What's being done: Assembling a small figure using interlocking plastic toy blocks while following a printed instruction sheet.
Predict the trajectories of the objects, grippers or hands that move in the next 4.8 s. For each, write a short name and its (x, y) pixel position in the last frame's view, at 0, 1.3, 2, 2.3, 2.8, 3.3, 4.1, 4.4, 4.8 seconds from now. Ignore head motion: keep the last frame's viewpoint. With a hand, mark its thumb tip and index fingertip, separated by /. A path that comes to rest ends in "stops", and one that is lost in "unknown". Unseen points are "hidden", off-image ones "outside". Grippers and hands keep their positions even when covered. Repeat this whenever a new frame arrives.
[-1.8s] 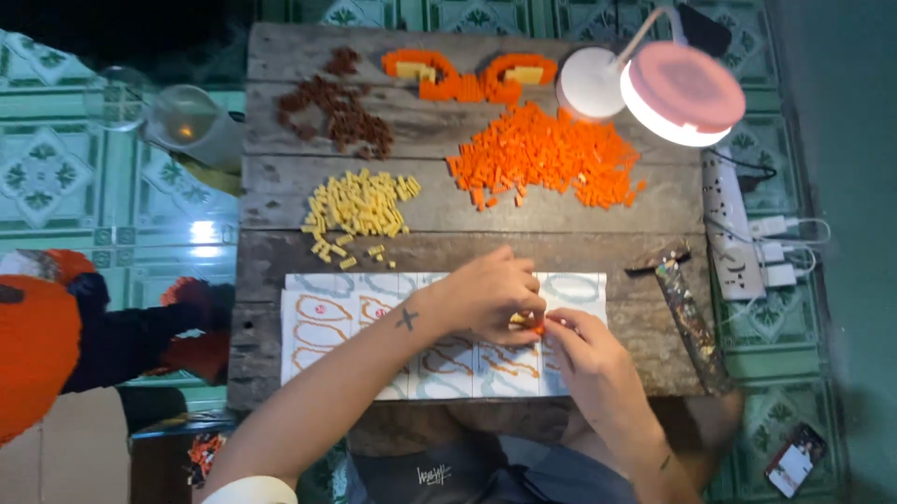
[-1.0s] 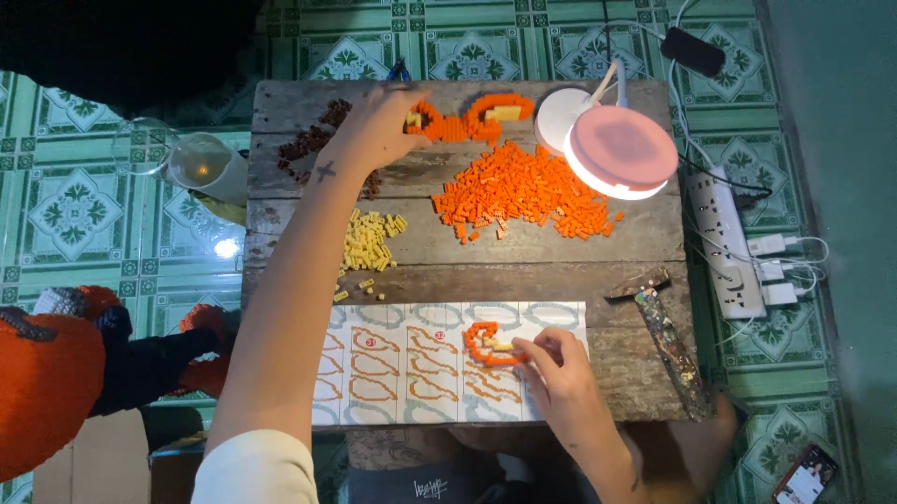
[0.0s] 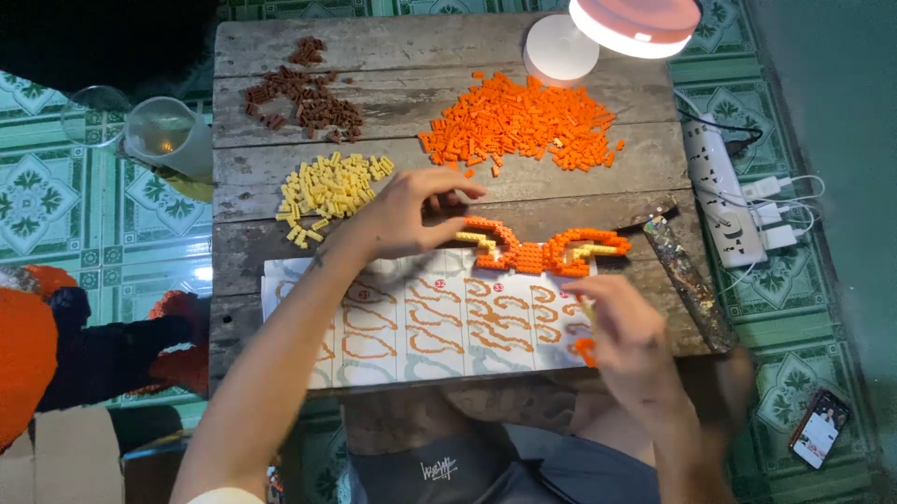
orange and yellow two-lobed block assembly: (533, 252) (513, 251) (528, 251) (528, 252) (533, 252) (534, 255) (540, 245) stops
small orange and yellow block loop: (586, 336) (477, 239) hidden hidden hidden hidden hidden hidden hidden
small hammer with mottled handle: (683, 272) (683, 272) (683, 272) (672, 263) (693, 252) (698, 268) (717, 288) (726, 296) (738, 309)
left hand: (463, 222)/(485, 196) (442, 233)/(464, 219) (459, 238)/(456, 223) (459, 242)/(455, 221) (458, 243)/(453, 224) (460, 245)/(454, 225) (458, 233)/(455, 224) stops
right hand: (599, 314)/(568, 288) (469, 268)/(455, 213) (596, 269)/(603, 223) (665, 305)/(682, 251) (705, 285)/(717, 235) (710, 306)/(712, 276) (597, 268)/(597, 229) (592, 262)/(595, 239) (592, 259)/(595, 237)

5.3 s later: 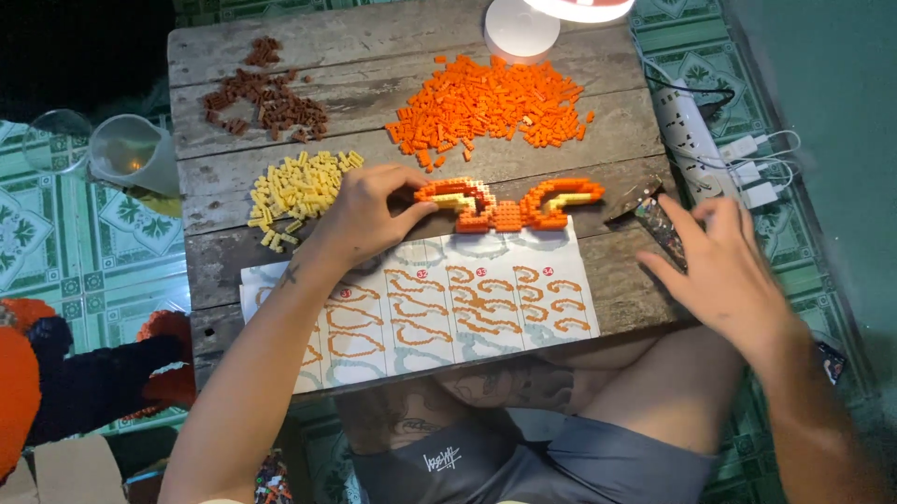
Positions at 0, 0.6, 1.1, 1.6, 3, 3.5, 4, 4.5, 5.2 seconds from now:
small hammer with mottled handle: (662, 228) (688, 211) (454, 202) (457, 193) (463, 198) (476, 196) (486, 202) (487, 201) (499, 195)
right hand: (643, 260)/(664, 196) (693, 268)/(692, 173) (503, 240)/(466, 186) (508, 241)/(472, 177) (513, 241)/(486, 187) (528, 237)/(499, 185) (533, 243)/(504, 190) (531, 239)/(502, 183) (542, 238)/(518, 183)

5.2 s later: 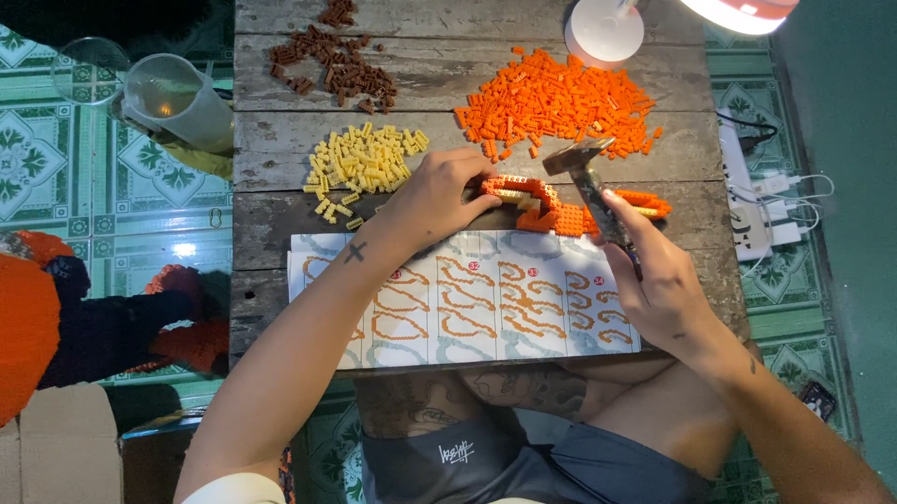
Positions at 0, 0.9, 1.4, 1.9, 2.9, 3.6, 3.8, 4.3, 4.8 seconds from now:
small hammer with mottled handle: (597, 200) (595, 220) (597, 222) (594, 221) (589, 222) (546, 211) (555, 211) (566, 218) (582, 228)
right hand: (614, 248)/(605, 190) (616, 267)/(604, 211) (610, 269)/(608, 215) (610, 268)/(605, 213) (613, 272)/(601, 223) (575, 266)/(556, 214) (580, 263)/(573, 211) (588, 266)/(575, 213) (606, 277)/(597, 223)

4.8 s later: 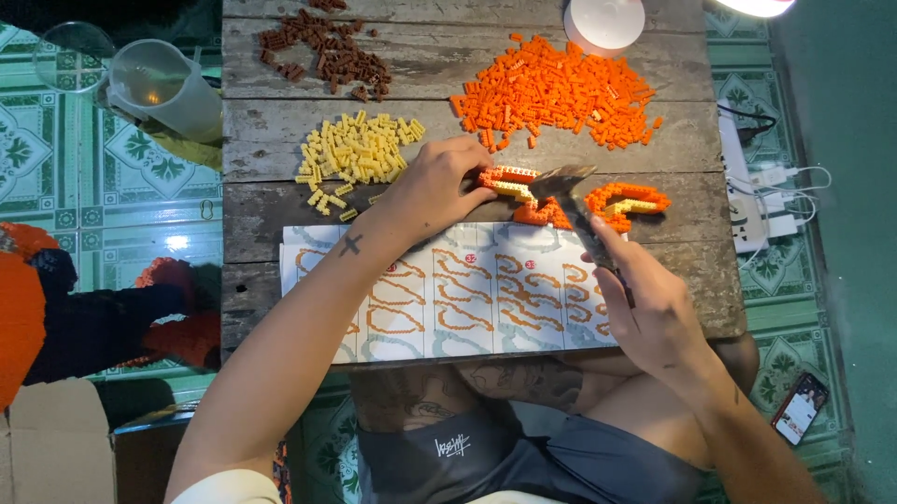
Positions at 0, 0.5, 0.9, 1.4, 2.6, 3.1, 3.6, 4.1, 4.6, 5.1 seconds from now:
small hammer with mottled handle: (582, 220) (572, 229) (574, 233) (593, 230) (596, 217) (596, 240) (566, 221) (521, 193) (544, 186) (574, 238)
left hand: (494, 192)/(491, 169) (493, 190)/(491, 169) (492, 190)/(492, 169) (491, 190)/(492, 171) (491, 191)/(492, 171) (494, 196)/(492, 168) (491, 194)/(487, 172) (485, 193)/(481, 185) (492, 194)/(487, 175) (495, 199)/(491, 168)
right hand: (606, 270)/(597, 215) (599, 278)/(584, 226) (599, 281)/(585, 231) (612, 277)/(606, 224) (624, 270)/(606, 214) (618, 292)/(615, 243) (592, 278)/(584, 229) (560, 252)/(528, 196) (581, 245)/(565, 191) (608, 299)/(591, 250)

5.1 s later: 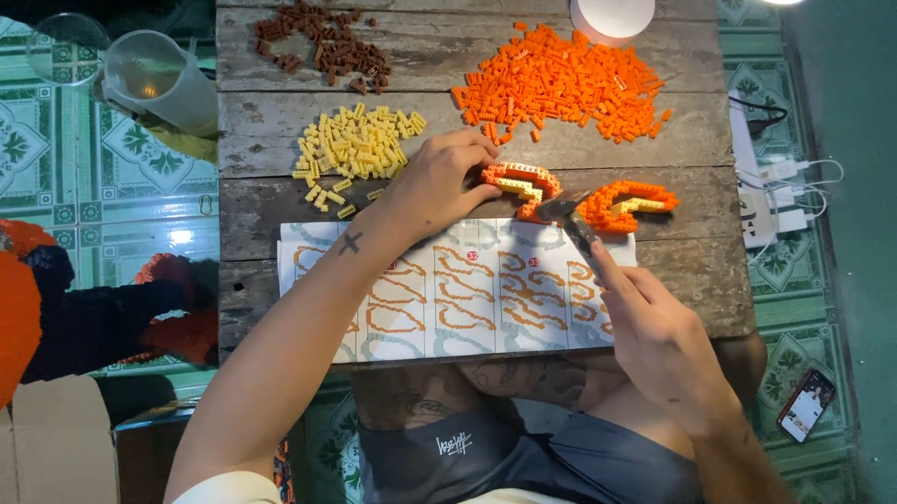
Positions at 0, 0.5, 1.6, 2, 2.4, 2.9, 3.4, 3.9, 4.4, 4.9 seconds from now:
small hammer with mottled handle: (582, 235) (595, 240) (599, 238) (605, 232) (614, 206) (601, 204) (584, 195) (573, 204) (578, 201) (745, 263)
right hand: (616, 298)/(599, 247) (615, 297)/(613, 251) (624, 293)/(615, 245) (625, 285)/(620, 236) (637, 269)/(633, 219) (623, 261)/(617, 207) (608, 256)/(598, 205) (600, 261)/(587, 213) (611, 255)/(603, 203) (736, 317)/(765, 271)

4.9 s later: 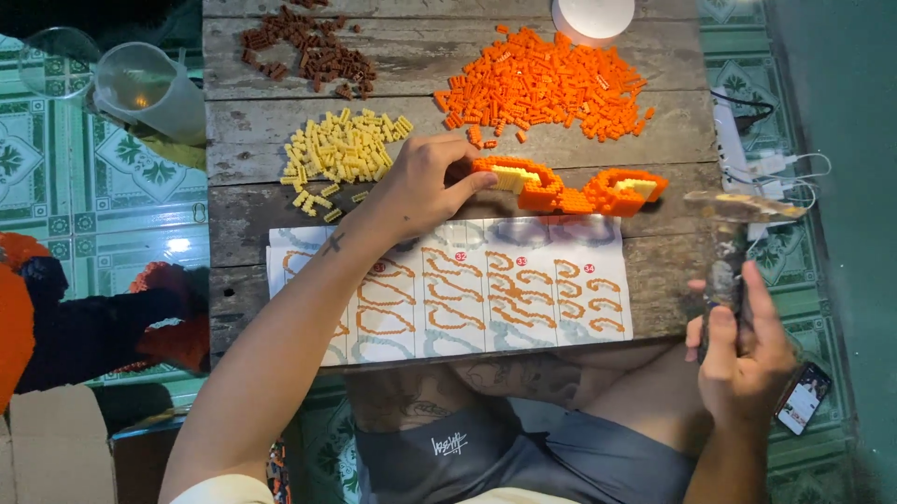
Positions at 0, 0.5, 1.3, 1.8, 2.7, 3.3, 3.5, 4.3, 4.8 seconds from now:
orange and yellow two-lobed block assembly: (572, 195) (565, 201) (633, 163) (713, 114) (720, 90) stops
small hammer with mottled handle: (729, 256) (612, 249) (733, 223) (761, 199) (774, 221) stops
printed instruction sheet: (448, 288) (448, 288) (448, 288) (448, 288) (465, 311) (463, 312) (467, 311) (503, 285) (515, 264)
left hand: (494, 179)/(480, 177) (487, 191)/(486, 160) (494, 200)/(500, 159) (492, 202)/(508, 145) (389, 390)/(371, 328) (356, 357)/(287, 319) (351, 310)/(305, 254) (334, 212)/(315, 178) (358, 335)/(322, 258)
right hand: (723, 309)/(749, 263) (624, 304)/(625, 262) (721, 267)/(735, 228) (698, 242)/(705, 203) (656, 233)/(656, 196) (626, 288)/(639, 235) (620, 247)/(609, 221) (677, 159)/(680, 124) (665, 159)/(665, 130)

